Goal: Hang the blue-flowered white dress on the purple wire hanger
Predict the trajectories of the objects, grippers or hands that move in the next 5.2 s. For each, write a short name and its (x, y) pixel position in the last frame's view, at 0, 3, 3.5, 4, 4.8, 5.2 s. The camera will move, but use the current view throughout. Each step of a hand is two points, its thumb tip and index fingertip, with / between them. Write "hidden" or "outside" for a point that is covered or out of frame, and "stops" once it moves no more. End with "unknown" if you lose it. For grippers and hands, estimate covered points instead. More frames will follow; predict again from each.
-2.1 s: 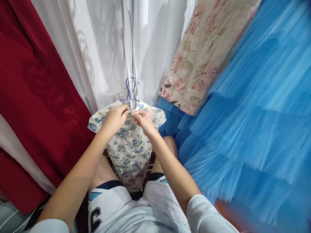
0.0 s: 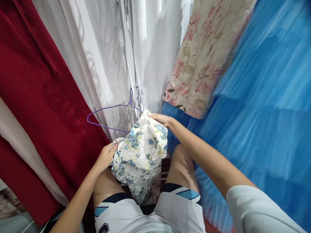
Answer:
blue-flowered white dress: (141, 154) hidden hidden (145, 149) (142, 147) (141, 148)
purple wire hanger: (127, 112) hidden hidden (143, 110) stops
right hand: (147, 118)/(147, 118) (169, 175)/(160, 168) (170, 157)/(170, 147) (178, 121)/(177, 117) (141, 156)/(141, 164) (139, 159)/(141, 161)

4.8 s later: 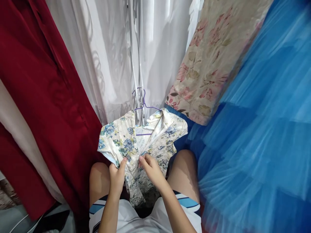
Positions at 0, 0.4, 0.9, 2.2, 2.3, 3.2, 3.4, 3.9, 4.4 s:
blue-flowered white dress: (142, 149) (141, 150) (149, 144) (143, 140) (145, 143) (147, 180) (147, 177) (132, 157) (139, 152)
left hand: (126, 158)/(123, 155) (126, 160)/(121, 155) (144, 168)/(143, 166) (105, 118)/(107, 119) (107, 129)/(109, 130) (148, 166)/(148, 155) (137, 178)/(139, 180) (107, 133)/(105, 132) (129, 126)/(128, 126)
right hand: (141, 158)/(140, 167) (139, 161)/(140, 164) (145, 163)/(147, 171) (145, 135)/(148, 139) (146, 136)/(149, 140) (149, 168)/(146, 164) (155, 154)/(154, 153) (149, 127)/(154, 131) (162, 126)/(161, 121)

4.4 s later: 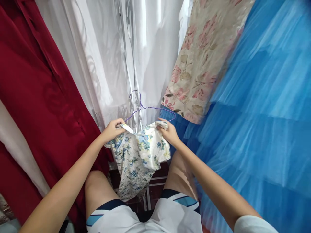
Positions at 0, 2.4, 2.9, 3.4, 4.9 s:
blue-flowered white dress: (137, 154) hidden hidden (127, 159) (135, 156)
purple wire hanger: (143, 114) hidden hidden (131, 119) (131, 119)
right hand: (158, 127)/(158, 122) outside/(158, 197) (192, 206)/(158, 187) (140, 161)/(142, 160) (135, 125)/(135, 128)

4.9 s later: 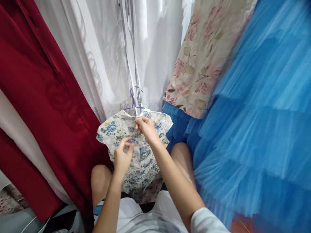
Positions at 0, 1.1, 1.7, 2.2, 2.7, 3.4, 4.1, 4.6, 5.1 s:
blue-flowered white dress: (136, 149) (144, 159) (156, 160) (147, 148) (135, 139) (136, 142) (112, 172) (141, 145) (143, 149)
purple wire hanger: (134, 108) (134, 108) (134, 108) (134, 108) (134, 108) (115, 104) (128, 131) (141, 106) (140, 112)
left hand: (133, 145)/(132, 138) (122, 146)/(124, 146) (147, 169)/(148, 168) (132, 150)/(131, 149) unknown
right hand: (135, 120)/(136, 122) (148, 144)/(150, 149) (164, 137)/(165, 138) (154, 111)/(155, 111) (150, 113)/(150, 113) (154, 94)/(150, 106) (168, 135)/(165, 136) (177, 112)/(175, 114) (154, 157)/(154, 161)

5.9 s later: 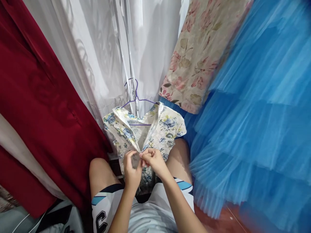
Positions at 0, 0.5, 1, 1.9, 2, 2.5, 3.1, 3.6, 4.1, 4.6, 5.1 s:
blue-flowered white dress: (144, 139) (139, 138) (140, 145) (154, 138) (157, 134) (161, 153) (136, 159) (131, 147) (129, 147) (135, 146) (138, 147)
left hand: (138, 160)/(135, 155) (150, 166)/(154, 163) (143, 111)/(144, 112) (138, 139)/(141, 139) (147, 139)/(151, 137) (152, 149)/(155, 152) (105, 143)/(107, 142) (100, 128)/(103, 126) (110, 107)/(109, 113) (112, 108)/(111, 111) (108, 115)/(108, 116)
right hand: (140, 155)/(142, 159) (142, 110)/(145, 116) (144, 113)/(146, 117) (156, 145)/(157, 140) (148, 151)/(146, 145) (157, 152)/(158, 156) (156, 139)/(150, 136) (151, 124)/(147, 123) (153, 130)/(151, 132) (155, 129)/(154, 131) (155, 127)/(155, 130)

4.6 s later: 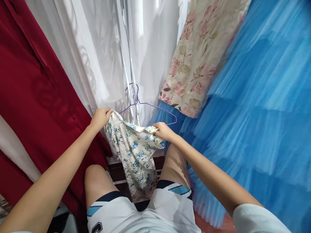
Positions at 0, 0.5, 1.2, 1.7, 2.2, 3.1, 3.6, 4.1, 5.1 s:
blue-flowered white dress: (135, 150) (138, 151) (140, 153) (145, 146) (138, 148) hidden hidden (129, 148) (128, 149)
purple wire hanger: (139, 111) (139, 111) (139, 111) (139, 111) (139, 111) hidden hidden (132, 110) (132, 110)
left hand: (113, 111)/(112, 115) (109, 119)/(109, 120) (121, 115)/(123, 114) (110, 120)/(111, 120) (98, 127)/(99, 126) unknown
right hand: (155, 132)/(154, 134) (156, 131)/(155, 134) (161, 128)/(159, 116) (170, 117)/(164, 121) (171, 109)/(162, 117) (153, 179)/(138, 177) (175, 170)/(165, 172) (154, 165)/(151, 167) (140, 165)/(142, 169)

